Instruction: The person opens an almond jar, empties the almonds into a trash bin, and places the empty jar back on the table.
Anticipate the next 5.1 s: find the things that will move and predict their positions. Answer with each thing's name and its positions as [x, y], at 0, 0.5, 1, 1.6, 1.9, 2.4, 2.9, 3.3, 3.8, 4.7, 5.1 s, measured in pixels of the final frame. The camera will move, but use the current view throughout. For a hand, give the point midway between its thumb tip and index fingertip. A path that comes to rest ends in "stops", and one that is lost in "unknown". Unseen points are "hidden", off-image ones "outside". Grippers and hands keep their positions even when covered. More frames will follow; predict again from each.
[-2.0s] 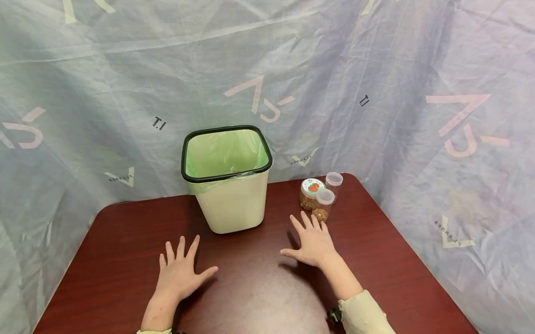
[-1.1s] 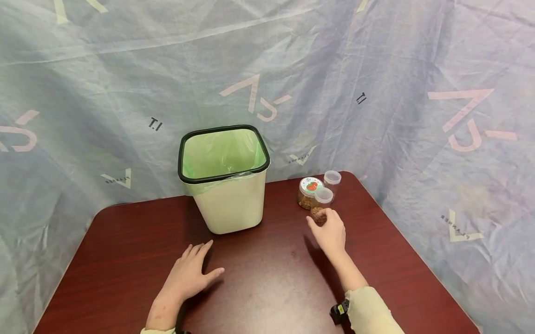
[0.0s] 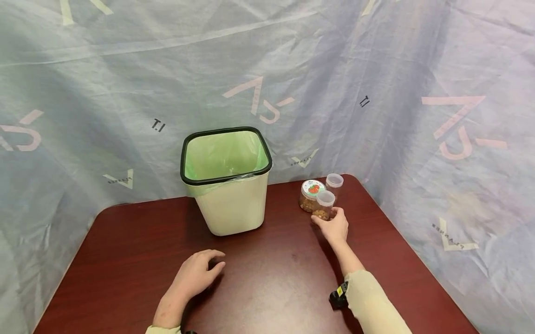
clear plastic almond jar: [324, 208] [324, 208] [324, 207] [314, 211] [302, 212] [282, 219] [266, 227] [257, 237] [255, 239] [256, 243] [254, 244]
translucent plastic jar lid: [325, 198] [326, 198] [326, 197] [315, 199] [302, 200] [280, 206] [260, 216] [247, 230] [237, 237] [235, 246] [233, 246]
left hand: [225, 260] [237, 262] [234, 264] [227, 263] [226, 262] [230, 248] [234, 228] [239, 228] [245, 239] [244, 247] [241, 247]
right hand: [324, 213] [322, 211] [322, 212] [312, 216] [300, 219] [282, 223] [267, 232] [259, 241] stops

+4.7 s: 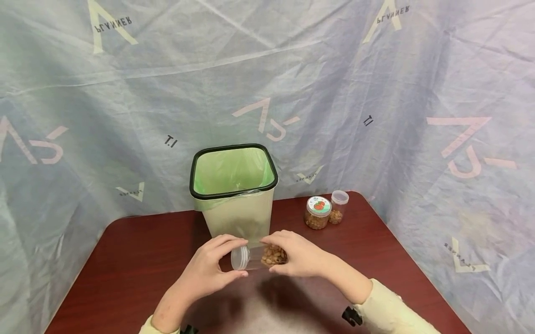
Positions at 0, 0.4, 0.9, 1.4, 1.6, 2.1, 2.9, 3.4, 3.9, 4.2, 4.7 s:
clear plastic almond jar: [260, 256] [258, 256] [257, 251] [262, 255] [258, 257] [255, 260] [251, 266] stops
translucent plastic jar lid: [239, 257] [237, 257] [236, 251] [242, 254] [239, 256] [234, 258] [232, 266] stops
left hand: [248, 259] [246, 259] [246, 251] [241, 253] [241, 257] [238, 259] [229, 266] [233, 268] stops
right hand: [265, 256] [263, 255] [263, 253] [266, 255] [265, 257] [260, 261] [258, 267] stops

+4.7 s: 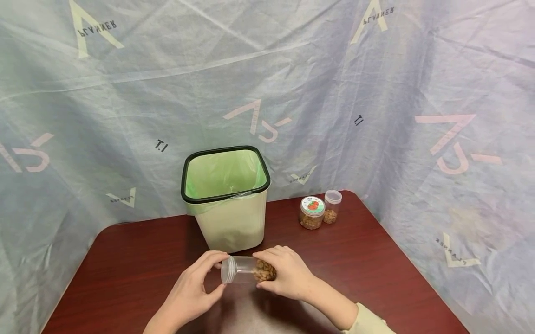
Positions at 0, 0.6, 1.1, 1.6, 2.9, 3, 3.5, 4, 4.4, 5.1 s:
translucent plastic jar lid: [228, 270] [224, 270] [224, 269] [225, 271] [208, 276] [205, 278] [195, 276] [180, 267] [166, 256] [153, 245]
left hand: [227, 271] [226, 272] [228, 269] [227, 273] [212, 278] [209, 280] [199, 276] [183, 270] [168, 257] [154, 247]

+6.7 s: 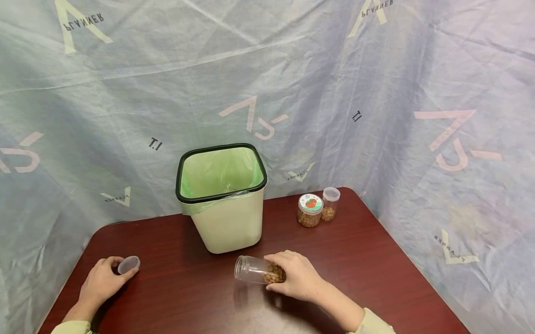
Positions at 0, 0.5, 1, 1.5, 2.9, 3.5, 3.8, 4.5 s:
clear plastic almond jar: [259, 271] [261, 270] [263, 271] [261, 273] [271, 262] [288, 231] [300, 201] [298, 140]
left hand: [128, 266] [128, 254] [140, 223] [155, 194] [183, 165] stops
right hand: [266, 274] [268, 274] [270, 275] [268, 276] [277, 265] [294, 236] [307, 206] [305, 144]

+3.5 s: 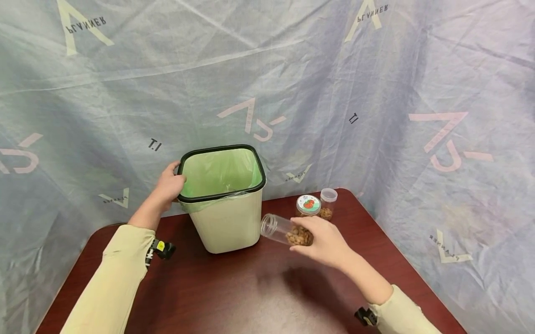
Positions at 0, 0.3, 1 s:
clear plastic almond jar: [286, 231] [298, 201] [296, 141]
right hand: [292, 235] [304, 206] [302, 145]

